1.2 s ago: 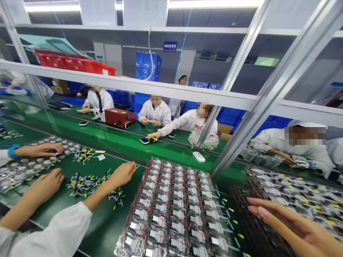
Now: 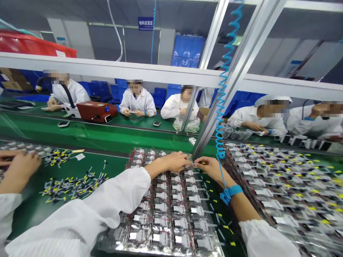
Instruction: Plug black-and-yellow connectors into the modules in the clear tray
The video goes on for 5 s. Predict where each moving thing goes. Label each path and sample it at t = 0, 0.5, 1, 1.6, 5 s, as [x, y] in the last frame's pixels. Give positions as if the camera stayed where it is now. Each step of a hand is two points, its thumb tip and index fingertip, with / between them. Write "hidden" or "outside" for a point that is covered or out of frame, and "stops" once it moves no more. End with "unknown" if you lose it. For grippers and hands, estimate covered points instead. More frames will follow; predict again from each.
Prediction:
left hand: [183, 166]/[191, 168] [188, 168]/[190, 164] stops
right hand: [195, 164]/[195, 164] [194, 163]/[192, 164] [191, 163]/[189, 164] [190, 165]/[189, 168] unknown

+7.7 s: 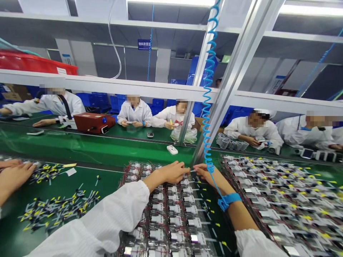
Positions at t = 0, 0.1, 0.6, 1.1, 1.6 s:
right hand: [194, 168]/[193, 169] [193, 168]/[192, 169] [187, 172]/[187, 173] stops

